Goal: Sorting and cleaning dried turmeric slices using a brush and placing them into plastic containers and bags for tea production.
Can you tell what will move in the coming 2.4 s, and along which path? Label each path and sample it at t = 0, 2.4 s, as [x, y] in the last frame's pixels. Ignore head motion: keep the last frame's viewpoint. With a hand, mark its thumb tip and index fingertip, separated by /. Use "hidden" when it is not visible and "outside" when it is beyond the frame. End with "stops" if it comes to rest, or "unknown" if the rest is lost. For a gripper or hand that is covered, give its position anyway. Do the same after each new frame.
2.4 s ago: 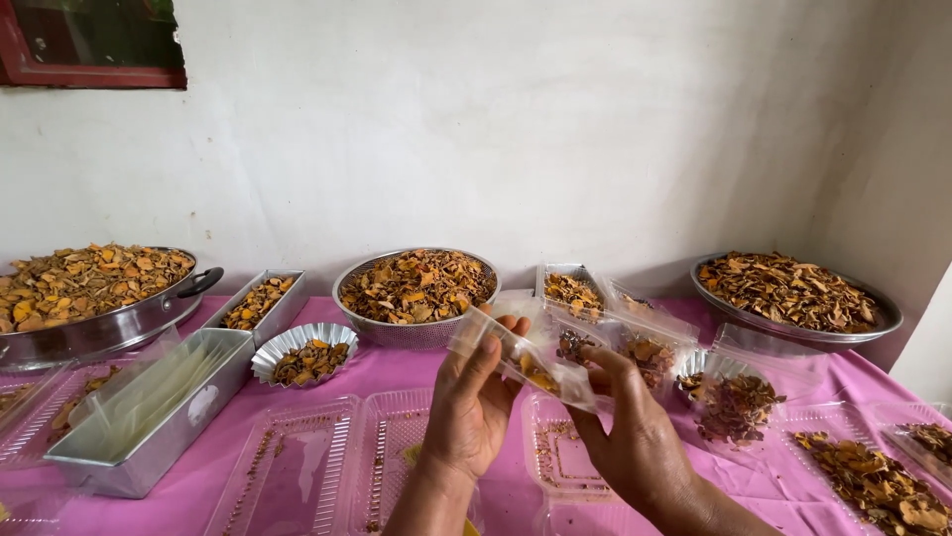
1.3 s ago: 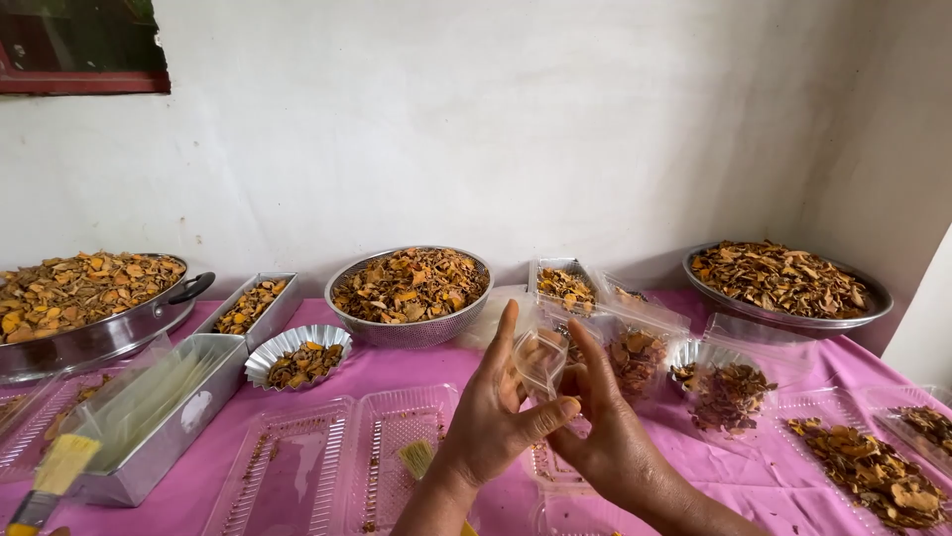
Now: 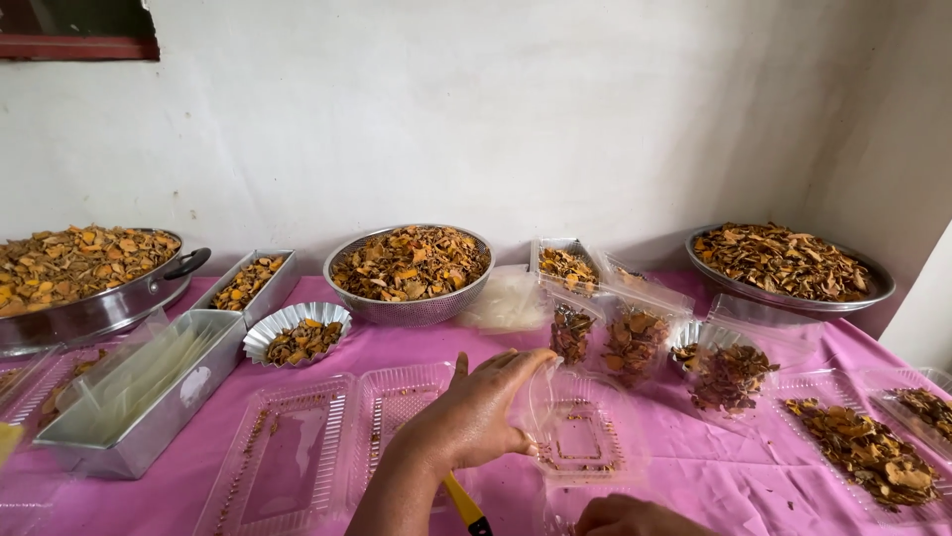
left hand: [528, 453]/[553, 351] [553, 461]/[559, 345]

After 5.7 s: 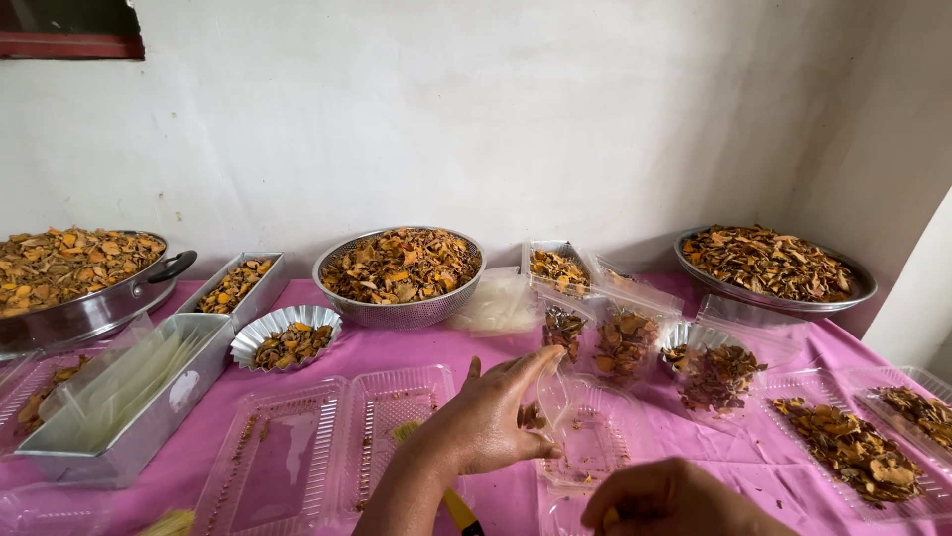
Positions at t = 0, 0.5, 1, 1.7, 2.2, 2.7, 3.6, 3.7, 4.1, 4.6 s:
small clear zip bag: [544, 405] [548, 396] [545, 385] [536, 375] [522, 369] [539, 400] [547, 412] [550, 409] [515, 389] [532, 398]
handful of dried turmeric slices: [610, 517] [589, 353] [548, 349] hidden hidden hidden hidden hidden hidden hidden
left hand: [562, 459]/[562, 343] [581, 444]/[555, 342] [585, 420]/[557, 341] [570, 405]/[541, 313] [546, 406]/[534, 317] [558, 451]/[552, 338] [567, 476]/[581, 380] [570, 477]/[585, 377] [535, 397]/[544, 333] [557, 426]/[546, 340]
right hand: outside/[592, 533] [564, 359]/[561, 345] [572, 346]/[546, 333] [593, 369]/[560, 347] [602, 534]/[570, 507] unknown

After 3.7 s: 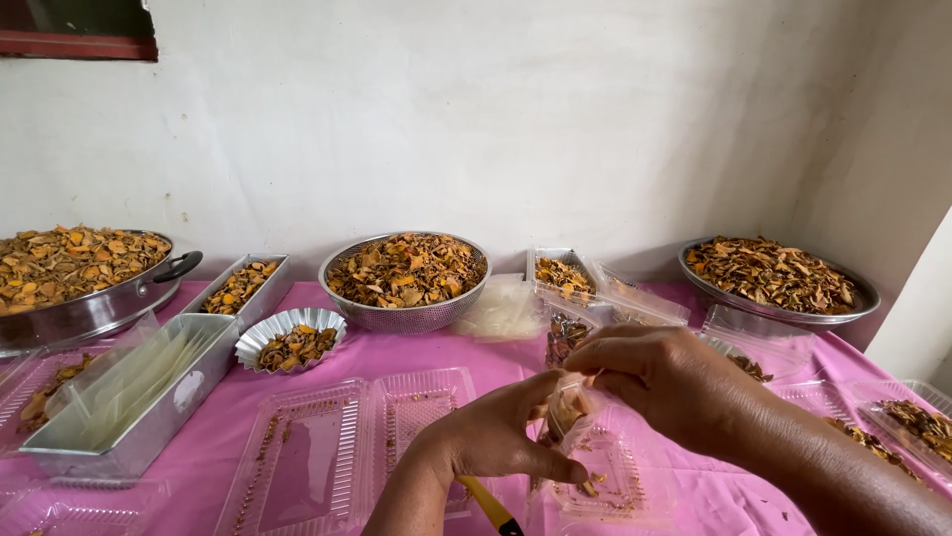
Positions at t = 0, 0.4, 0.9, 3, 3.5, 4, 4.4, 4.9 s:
small clear zip bag: [564, 411] [529, 391] [545, 400] [536, 376] [534, 380] [551, 382] [565, 393] [563, 401]
handful of dried turmeric slices: hidden hidden hidden hidden hidden hidden [603, 337] [582, 370]
left hand: [585, 477]/[598, 380] [549, 399]/[557, 337] [570, 428]/[557, 343] [558, 419]/[538, 324] [551, 419]/[542, 327] [576, 429]/[552, 328] [602, 439]/[569, 340] [605, 436]/[576, 347]
right hand: [584, 380]/[564, 369] [599, 433]/[592, 442] [587, 463]/[582, 474] unknown

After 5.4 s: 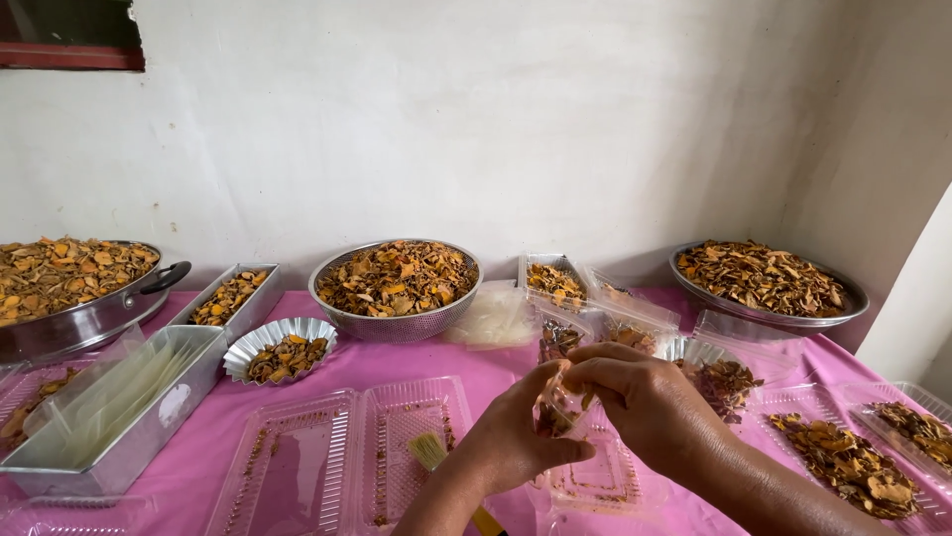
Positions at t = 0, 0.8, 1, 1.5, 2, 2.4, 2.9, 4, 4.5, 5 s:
small clear zip bag: [558, 412] [548, 399] [556, 429] [551, 423] [547, 440] [532, 436] [533, 426] [555, 417] [555, 422] [560, 400]
left hand: [598, 450]/[574, 361] [573, 435]/[570, 364] [576, 458]/[592, 385] [569, 456]/[590, 391] [543, 441]/[587, 396] [521, 429]/[584, 390] [519, 426]/[576, 388] [561, 373]/[570, 393] [527, 366]/[565, 395] [539, 380]/[540, 324]
right hand: [580, 383]/[565, 381] [606, 357]/[588, 341] [573, 381]/[551, 367] [579, 380]/[576, 375] [597, 329]/[598, 330] [561, 404]/[568, 404] [547, 388]/[570, 391] [560, 358]/[571, 364] [550, 364]/[573, 378] [571, 351]/[587, 358]

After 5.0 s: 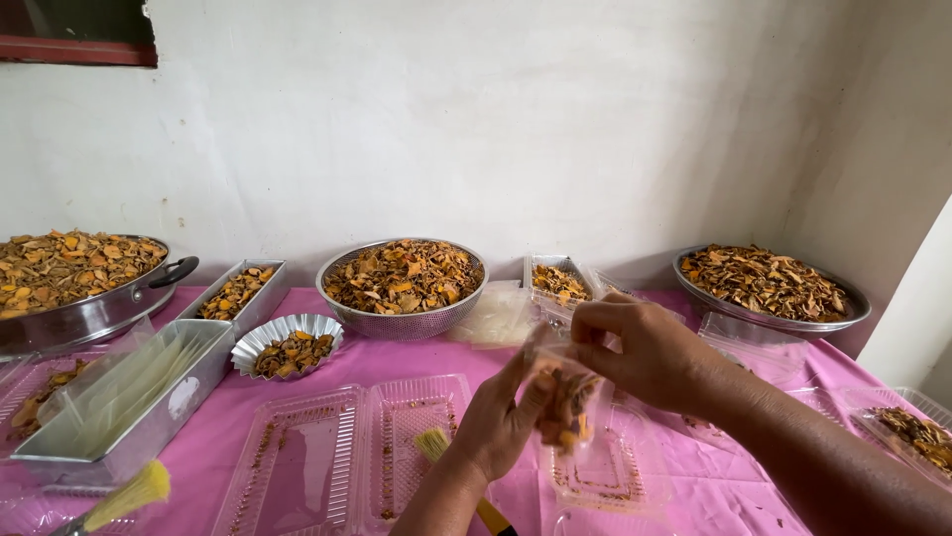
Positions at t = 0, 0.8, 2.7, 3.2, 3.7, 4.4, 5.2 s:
small clear zip bag: [564, 399] [545, 373] [519, 357] [518, 355] [519, 361] stops
left hand: [544, 379]/[544, 323] [558, 387]/[531, 329] [559, 365]/[492, 307] [558, 369]/[492, 310] [560, 375]/[497, 313] stops
right hand: [575, 350]/[591, 358] [572, 342]/[562, 355] unknown

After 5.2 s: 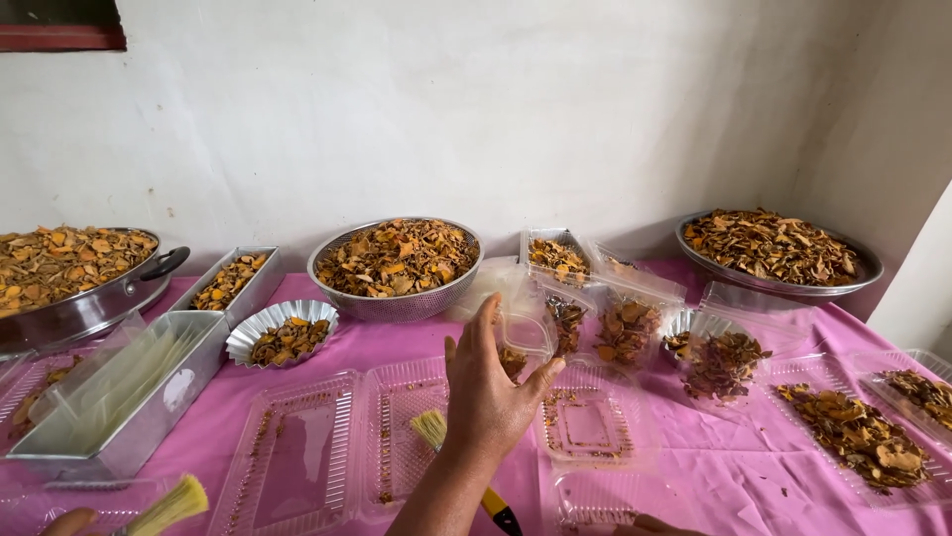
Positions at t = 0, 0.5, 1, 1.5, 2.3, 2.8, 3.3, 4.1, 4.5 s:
small clear zip bag: [519, 348] [522, 348] [527, 351] [536, 362] [516, 346] [513, 341] [515, 343] [539, 330] [548, 306]
left hand: [560, 361]/[493, 299] [562, 360]/[492, 296] [566, 361]/[499, 301] [582, 368]/[515, 308] [551, 351]/[489, 298] [551, 345]/[487, 295] [555, 350]/[488, 295] [564, 361]/[492, 295] [516, 346]/[506, 332]

